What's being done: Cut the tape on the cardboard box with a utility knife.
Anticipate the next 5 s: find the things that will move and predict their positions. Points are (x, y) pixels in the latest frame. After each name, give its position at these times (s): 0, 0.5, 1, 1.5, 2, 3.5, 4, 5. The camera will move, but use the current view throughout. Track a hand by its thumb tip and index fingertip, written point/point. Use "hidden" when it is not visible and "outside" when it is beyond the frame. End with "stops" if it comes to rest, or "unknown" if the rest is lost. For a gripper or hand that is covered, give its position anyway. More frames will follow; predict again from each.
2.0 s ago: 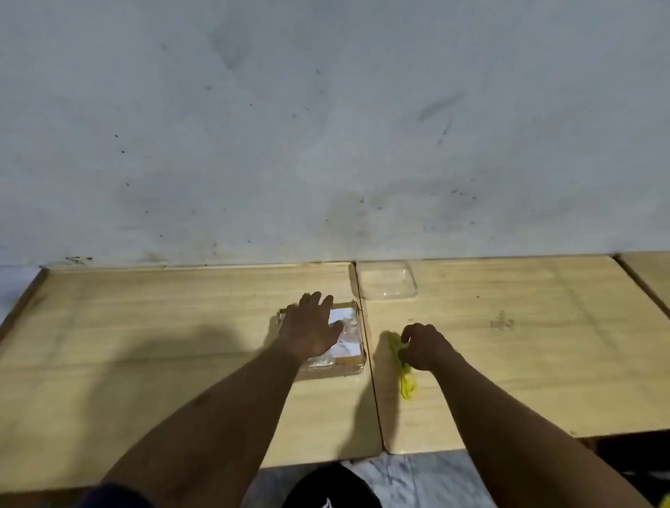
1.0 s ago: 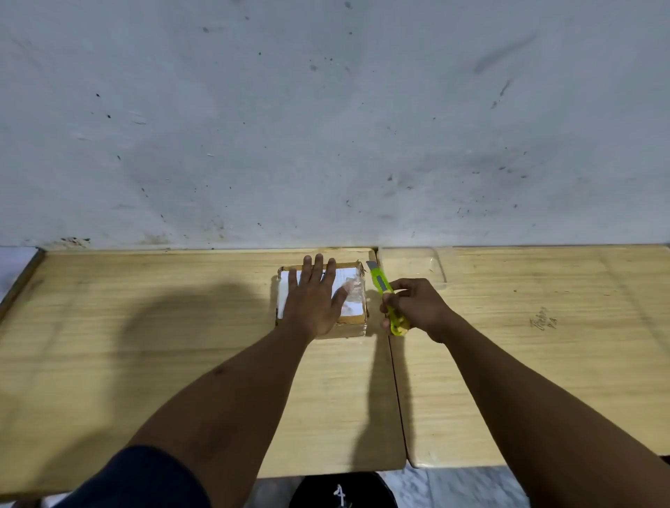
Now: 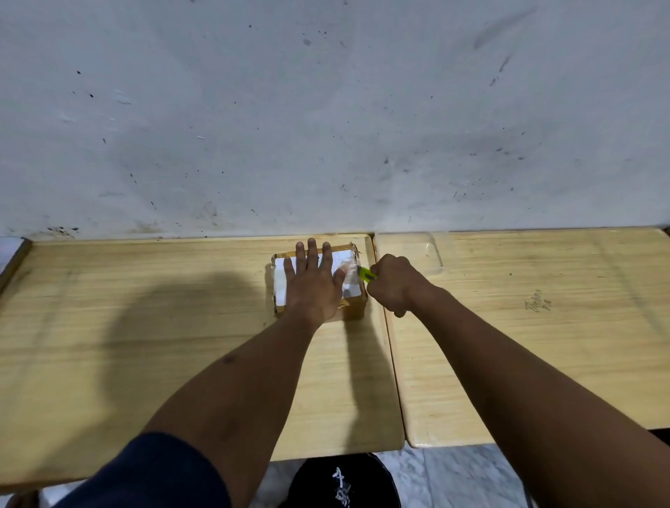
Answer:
yellow-green utility knife: (370, 275) (376, 301) (411, 303) (396, 283) (383, 286) (398, 301) (394, 295) (384, 276)
left hand: (340, 267)/(324, 242) (340, 267)/(325, 243) (330, 282)/(338, 257) (333, 269)/(318, 246) (340, 278)/(332, 250) (341, 270)/(337, 242) (327, 276)/(312, 255) (338, 260)/(321, 236)
right hand: (381, 284)/(379, 287) (386, 312)/(387, 314) (423, 312)/(408, 303) (402, 292)/(391, 265) (388, 297)/(380, 269) (401, 300)/(389, 285) (401, 300)/(389, 280) (388, 279)/(381, 257)

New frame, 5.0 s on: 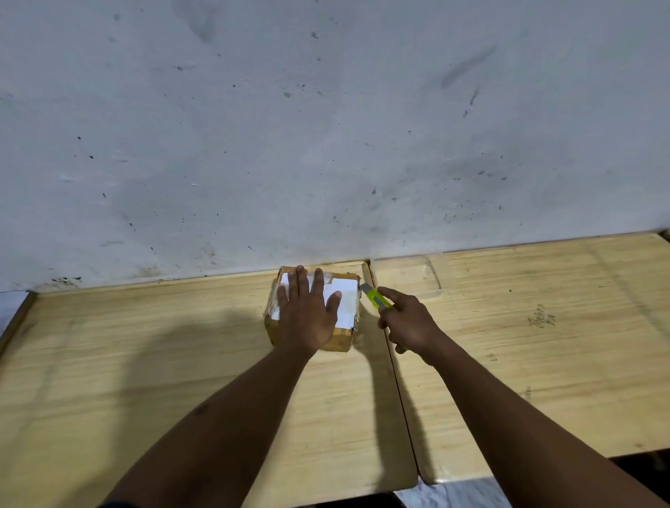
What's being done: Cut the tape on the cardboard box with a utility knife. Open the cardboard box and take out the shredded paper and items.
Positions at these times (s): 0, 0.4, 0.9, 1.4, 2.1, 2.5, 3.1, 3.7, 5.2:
cardboard box: (314, 308) (314, 309) (315, 309) (314, 308) (314, 309) (314, 309) (315, 311) (313, 306) (285, 332)
yellow-green utility knife: (381, 304) (375, 302) (373, 299) (374, 300) (373, 316) (369, 328) (385, 327) (415, 347) (405, 348)
left hand: (335, 291)/(317, 268) (334, 295)/(318, 268) (335, 293)/(316, 268) (336, 293)/(315, 268) (335, 292)/(314, 268) (334, 291)/(314, 268) (334, 294)/(315, 269) (367, 312)/(319, 277) (225, 312)/(254, 312)
right hand: (385, 307)/(377, 285) (381, 307)/(371, 285) (381, 302)/(370, 291) (385, 305)/(371, 290) (378, 327)/(371, 307) (375, 337)/(368, 322) (388, 328)/(379, 312) (419, 354)/(417, 346) (305, 351)/(314, 306)

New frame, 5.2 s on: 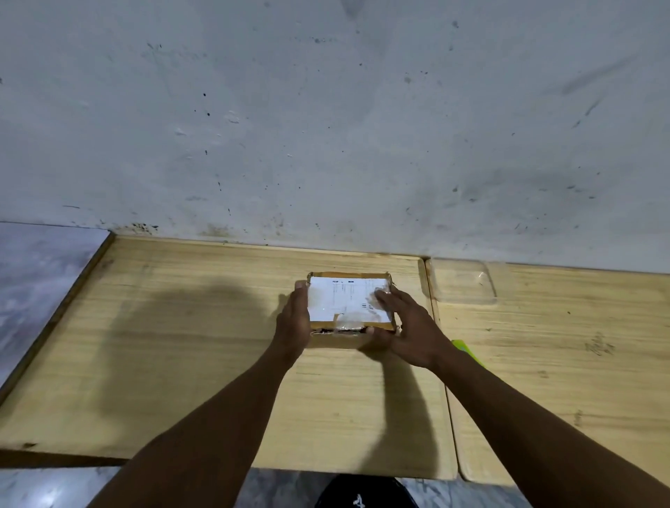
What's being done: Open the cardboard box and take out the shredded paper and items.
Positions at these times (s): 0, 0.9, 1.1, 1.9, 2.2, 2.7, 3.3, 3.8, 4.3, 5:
cardboard box: (351, 310) (350, 301) (352, 292) (357, 273) (356, 268) (355, 271) (355, 271) (356, 277) stops
bunch of white shredded paper: hidden (350, 294) (350, 294) (350, 294) (337, 284) (341, 291) (339, 287) (339, 276) (351, 383) (356, 395)
left hand: (301, 279)/(320, 286) (301, 271)/(316, 267) (311, 266)/(315, 257) (318, 248)/(319, 240) (318, 248)/(320, 239) (318, 250)/(318, 242) (318, 253)/(317, 243) (307, 245)/(319, 248) (322, 361)/(310, 345) (318, 380)/(310, 345)
right hand: (368, 331)/(378, 291) (390, 263)/(399, 260) (389, 275)/(386, 257) (383, 265)/(387, 243) (344, 301)/(340, 273) (352, 302)/(332, 272) (348, 301)/(339, 280) (349, 301)/(333, 257) (363, 399)/(342, 343) (356, 420)/(354, 335)

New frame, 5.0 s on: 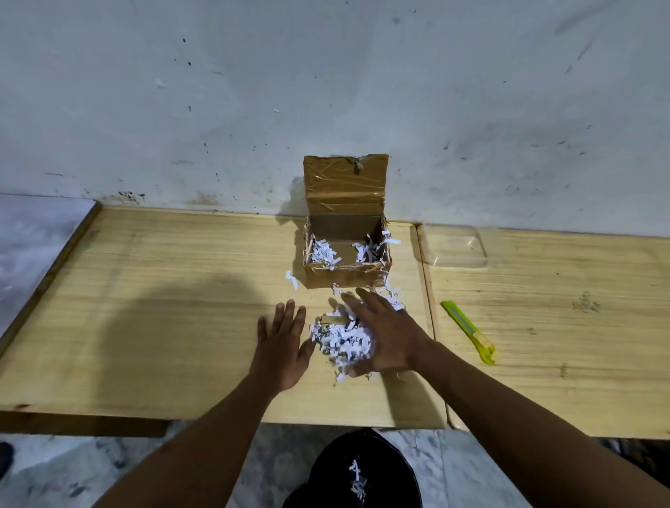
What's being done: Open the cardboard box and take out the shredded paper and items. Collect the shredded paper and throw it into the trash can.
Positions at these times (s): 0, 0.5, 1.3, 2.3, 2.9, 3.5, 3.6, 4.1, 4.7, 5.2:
bunch of white shredded paper: (345, 341) (382, 334) (372, 339) (431, 313) stops
bundle of slim brown packets: hidden hidden (357, 336) (352, 331) (354, 324) (353, 312) (350, 312) (349, 307) (449, 285) (531, 290)
left hand: (311, 339)/(302, 307) (363, 361)/(363, 328) (346, 333)/(323, 294) (313, 307)/(304, 286) (319, 318)/(304, 291) (318, 315)/(305, 289) (319, 316)/(305, 289) (320, 315)/(305, 290) (337, 319)/(313, 297) (338, 320)/(314, 297)
right hand: (348, 372)/(345, 293) (410, 330)/(395, 296) (393, 333)/(387, 328) (377, 348)/(375, 339) (373, 350)/(368, 320) (376, 318)/(369, 297) (364, 323)/(354, 300) (352, 319)/(348, 295) (445, 304)/(446, 274) (524, 311)/(536, 279)

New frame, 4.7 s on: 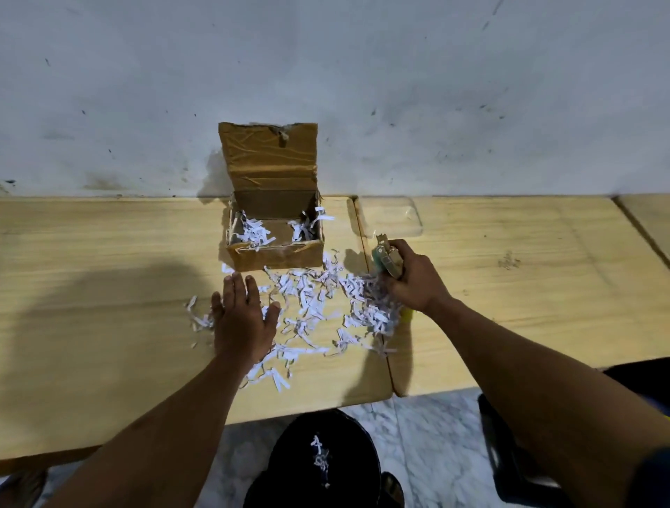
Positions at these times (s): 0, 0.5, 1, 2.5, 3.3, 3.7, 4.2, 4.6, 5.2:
yellow-green utility knife: (406, 313) (406, 313) (406, 313) (439, 291) stops
bunch of white shredded paper: (351, 305) (351, 305) (351, 305) (351, 305) (301, 319) (299, 320) (303, 327) (304, 316) (306, 311)
bundle of slim brown packets: (387, 258) (462, 255) (458, 268) (469, 283) stops
left hand: (276, 305)/(248, 285) (276, 307)/(249, 285) (274, 304)/(249, 283) (273, 298)/(250, 278) (240, 291)/(242, 286) (242, 289)/(238, 271) (261, 413)/(251, 312) (303, 351)/(279, 291) (309, 360)/(293, 281)
right hand: (384, 277)/(383, 247) (457, 276)/(466, 244) (440, 276)/(477, 254) (439, 271)/(430, 265) (347, 289)/(340, 270) (328, 270)/(322, 258) (365, 379)/(359, 291) (327, 352)/(337, 281) (319, 353)/(327, 275)

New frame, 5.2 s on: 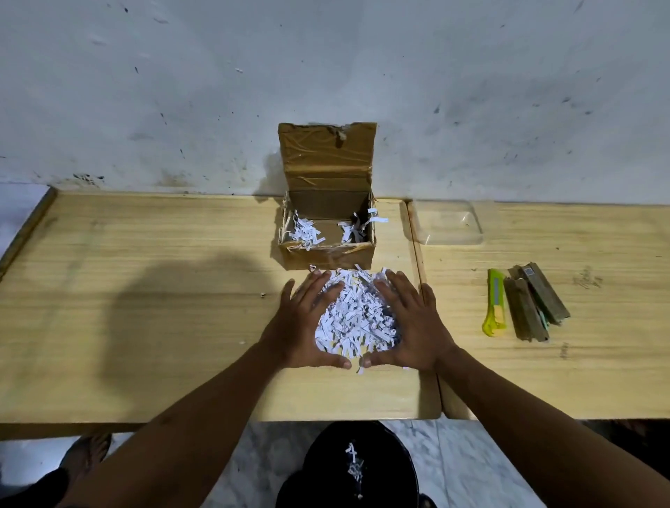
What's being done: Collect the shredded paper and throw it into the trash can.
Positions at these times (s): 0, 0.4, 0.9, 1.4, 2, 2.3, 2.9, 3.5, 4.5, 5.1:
bunch of white shredded paper: (354, 314) (349, 307) (355, 329) (375, 426) (362, 484) (359, 476) (351, 471) stops
small tuft of paper scraps: hidden hidden (352, 288) (352, 288) (352, 288) (352, 288) (352, 288) (352, 288) (247, 318) hidden
left hand: (353, 365)/(340, 282) (349, 334)/(339, 286) (342, 331)/(339, 320) (367, 455)/(353, 445) (376, 497)/(369, 499) (385, 489)/(362, 487) (368, 484)/(366, 496) (274, 337)/(267, 333) (215, 305)/(212, 278) (244, 335)/(232, 306)
right hand: (364, 359)/(376, 279) (357, 329)/(356, 290) (356, 334)/(360, 320) (377, 451)/(382, 447) outside/(382, 489) outside/(392, 471) outside/(396, 491) (340, 354)/(342, 342) (224, 350)/(236, 322) (281, 372)/(279, 376)

